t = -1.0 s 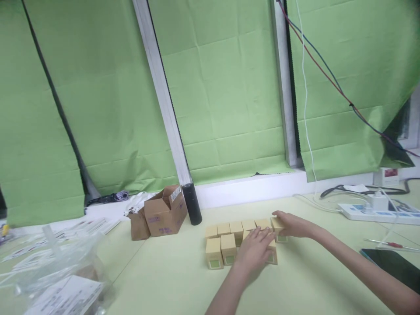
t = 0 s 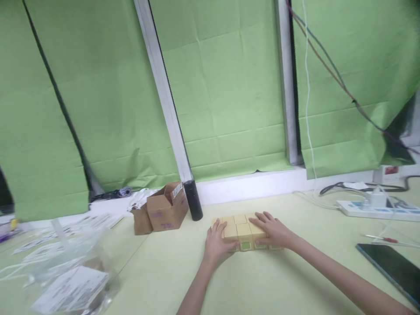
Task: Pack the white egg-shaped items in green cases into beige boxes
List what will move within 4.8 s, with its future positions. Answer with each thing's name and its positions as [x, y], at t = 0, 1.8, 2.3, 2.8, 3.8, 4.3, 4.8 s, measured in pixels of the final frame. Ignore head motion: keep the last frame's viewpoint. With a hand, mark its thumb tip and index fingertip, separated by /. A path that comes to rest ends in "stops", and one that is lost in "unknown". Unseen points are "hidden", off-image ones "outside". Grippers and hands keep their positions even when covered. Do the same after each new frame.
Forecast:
beige box with green label: [216, 240] [230, 233] stops
beige box with green label: [230, 234] [243, 230] stops
beige box with green label: [244, 236] [256, 229] stops
beige box with green label: [259, 234] [270, 228] stops
beige box with green label: [274, 238] [285, 228] stops
beige box with green label: [252, 218] [263, 213] stops
beige box with green label: [240, 220] [251, 214] stops
beige box with green label: [228, 221] [239, 216] stops
beige box with green label: [215, 224] [229, 219] stops
dark smartphone: [394, 268] outside [419, 289] [419, 289] outside outside outside
right hand: [257, 244]/[250, 220] [399, 270]/[410, 258] outside/[418, 263] unknown

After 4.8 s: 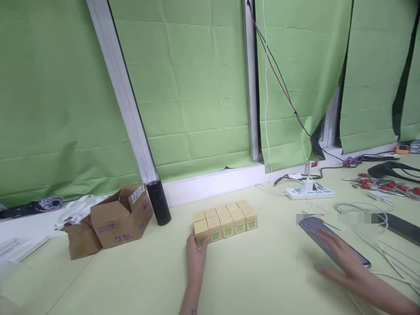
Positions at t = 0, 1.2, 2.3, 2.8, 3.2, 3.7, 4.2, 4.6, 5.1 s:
beige box with green label: [201, 233] [225, 266] [238, 251] [188, 249] [192, 255] [226, 236] [170, 241] [138, 275] [138, 275]
beige box with green label: [215, 228] [215, 228] [215, 228] [215, 228] [215, 228] [215, 228] [215, 228] [213, 233] [206, 250]
green case with loop handle: hidden hidden hidden [251, 248] [242, 273] [241, 285] stops
left hand: [208, 238]/[197, 232] [230, 276]/[220, 256] [222, 256]/[241, 252] [189, 254]/[180, 251] [196, 261]/[168, 244] [225, 242]/[214, 227] [173, 238]/[175, 237] [134, 258]/[100, 279] [207, 260]/[194, 237]
right hand: [316, 263]/[311, 235] [242, 270]/[237, 254] [245, 247]/[238, 251] [247, 245]/[246, 240] [244, 289]/[235, 266] [234, 255]/[235, 230] [213, 233]/[208, 217] [223, 236]/[211, 229] [211, 257]/[201, 244]

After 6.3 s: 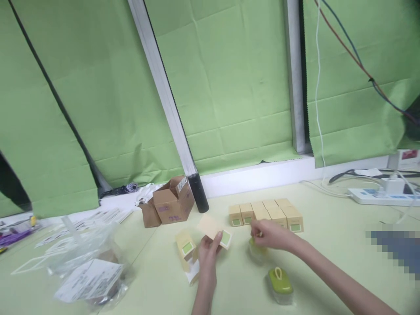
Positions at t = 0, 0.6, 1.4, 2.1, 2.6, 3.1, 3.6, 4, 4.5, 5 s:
beige box with green label: [216, 231] [223, 232] [205, 237] stops
beige box with green label: [263, 216] [263, 216] [262, 221] [240, 237] [234, 234] [235, 229] [209, 224] [198, 244] stops
beige box with green label: [278, 218] [278, 218] [278, 218] [278, 218] hidden hidden hidden [274, 216] [245, 233] [223, 228]
green case with loop handle: hidden hidden hidden hidden [247, 223] [279, 251] stops
green case with loop handle: hidden hidden hidden hidden hidden hidden hidden hidden [243, 227] [254, 211]
left hand: [220, 232]/[216, 230] [222, 230]/[226, 227] [183, 221]/[154, 226] [233, 245]/[232, 227] [232, 245]/[227, 222] [234, 229]/[237, 230] [212, 222]/[204, 223] [216, 219]/[204, 211] [241, 243]/[237, 223] [228, 237]/[216, 221]
right hand: [258, 237]/[258, 237] [236, 246]/[232, 228] [267, 228]/[261, 216] [245, 229]/[243, 233] [255, 219]/[255, 223] [262, 241]/[246, 223] [267, 219]/[249, 205] [282, 227]/[271, 213] [252, 225]/[249, 228] [264, 206]/[260, 211]

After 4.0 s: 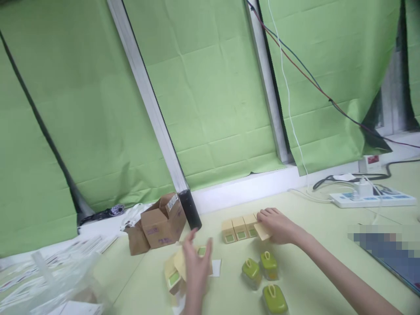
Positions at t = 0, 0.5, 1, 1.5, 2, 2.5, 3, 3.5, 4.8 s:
beige box with green label: [264, 229] [235, 251] [215, 248] [220, 249] [203, 237] [204, 260] [204, 260] [204, 260] hidden
beige box with green label: [282, 228] [282, 228] [282, 228] [282, 228] [282, 228] [261, 233] [240, 245] [231, 234] [195, 258]
green case with loop handle: hidden [235, 245] [245, 226] [252, 238] [258, 250] stops
green case with loop handle: hidden hidden hidden hidden hidden hidden [237, 241] [275, 226] [286, 249]
left hand: [207, 239]/[195, 231] [233, 263]/[229, 241] [221, 257]/[208, 241] [224, 243]/[222, 243] [208, 236]/[188, 238] [255, 252]/[239, 220] [240, 254]/[234, 233] [238, 243]/[217, 227] [208, 241]/[180, 239]
right hand: [273, 240]/[261, 227] [242, 242]/[240, 245] [253, 220]/[250, 226] [239, 258]/[224, 247] [263, 233]/[248, 220] [274, 246]/[264, 227] [248, 239]/[245, 243] [276, 223]/[274, 223] [271, 215]/[269, 209]

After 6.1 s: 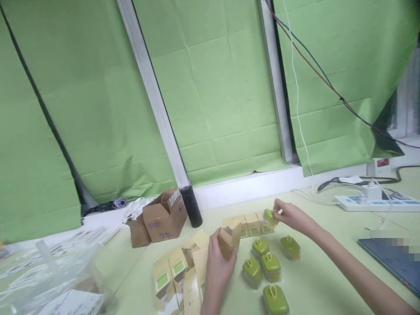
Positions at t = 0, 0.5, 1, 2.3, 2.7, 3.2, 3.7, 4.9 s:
beige box with green label: [229, 239] [224, 238] hidden [199, 256] stops
beige box with green label: [265, 223] [265, 223] [252, 224] [246, 248] [241, 246] [226, 239] [229, 235] [167, 247]
green case with loop handle: [270, 217] [283, 235] stops
green case with loop handle: hidden hidden hidden hidden [241, 239] [265, 220] hidden [274, 249]
left hand: [235, 245]/[222, 230] [224, 236]/[226, 234] unknown
right hand: [277, 213]/[275, 216] [244, 249]/[228, 244] [252, 223]/[242, 212] [256, 248]/[240, 237] [253, 245]/[248, 245] [270, 215]/[267, 218] [252, 245]/[236, 235] [255, 232]/[251, 218]

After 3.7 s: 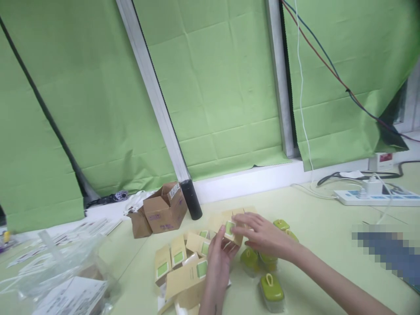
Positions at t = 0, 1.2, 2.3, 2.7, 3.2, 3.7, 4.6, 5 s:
beige box with green label: [226, 227] [166, 239] stops
beige box with green label: hidden [249, 217] [228, 226] [226, 226] [222, 225] [188, 218] [192, 229] [192, 229]
beige box with green label: [239, 218] [239, 218] [239, 218] [239, 218] [239, 218] [239, 223] [245, 234] [223, 223]
green case with loop handle: hidden hidden [275, 206] [301, 227] stops
left hand: [226, 229]/[227, 228] [220, 230]/[207, 212] [233, 236]/[217, 220] [228, 230]/[225, 225] [223, 226]/[229, 225] [197, 216]/[179, 215] [233, 241]/[242, 225] [227, 230]/[215, 215]
right hand: [250, 237]/[234, 228] [253, 225]/[249, 211] [277, 206]/[277, 206] [291, 216]/[290, 211] [239, 240]/[219, 237] [231, 219]/[227, 206] [245, 226]/[245, 230] [255, 206]/[255, 206]

